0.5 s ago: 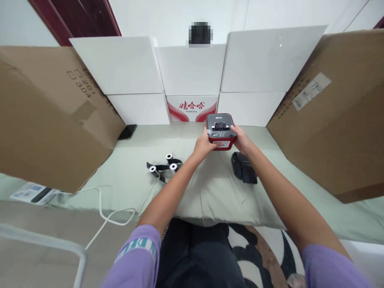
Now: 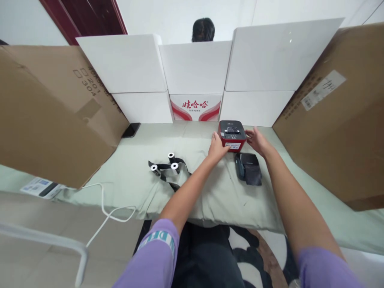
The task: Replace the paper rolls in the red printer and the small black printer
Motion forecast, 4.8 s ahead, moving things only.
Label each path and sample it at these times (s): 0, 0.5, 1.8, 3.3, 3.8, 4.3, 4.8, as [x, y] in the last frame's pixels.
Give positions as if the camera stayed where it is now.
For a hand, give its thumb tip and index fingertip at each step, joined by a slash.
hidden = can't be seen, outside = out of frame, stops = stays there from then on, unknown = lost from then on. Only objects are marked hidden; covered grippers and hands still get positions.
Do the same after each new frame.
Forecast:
small black printer: [247, 167] [232, 172] [208, 177] [210, 175] [211, 163] [212, 168] [212, 168]
black paper roll with white core: hidden hidden hidden [218, 151] [184, 137] [179, 146] [185, 150]
left hand: [230, 148]/[220, 134] [227, 183]/[224, 159] [209, 187]/[203, 168] [209, 186]/[205, 168] [211, 187]/[204, 169] [208, 186]/[207, 175] [204, 182]/[204, 167]
right hand: [252, 127]/[243, 133] [245, 154]/[238, 153] [220, 164]/[220, 156] [215, 155]/[218, 151] [182, 141]/[182, 135] [169, 149]/[169, 145] [158, 170]/[152, 166]

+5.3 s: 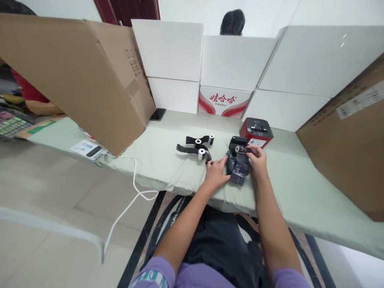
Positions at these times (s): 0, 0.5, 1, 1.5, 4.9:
red printer with dark grey lid: [257, 133] [257, 133] [257, 133] [257, 133] [247, 140]
small black printer: [238, 162] [237, 162] [239, 161] [238, 165] [273, 167]
left hand: [232, 174]/[229, 157] [229, 174]/[230, 157] [235, 173]/[240, 169] [232, 175]/[233, 155] unknown
right hand: [247, 153]/[248, 148] [240, 156]/[238, 154] [246, 147]/[241, 144] [242, 156]/[242, 148] [263, 139]/[257, 141]

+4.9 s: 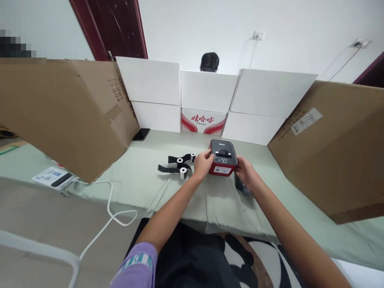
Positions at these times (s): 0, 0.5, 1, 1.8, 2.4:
red printer with dark grey lid: [223, 158] [220, 169] stops
right hand: [235, 156]/[231, 158] [233, 170]/[229, 166] [226, 174]/[230, 166] stops

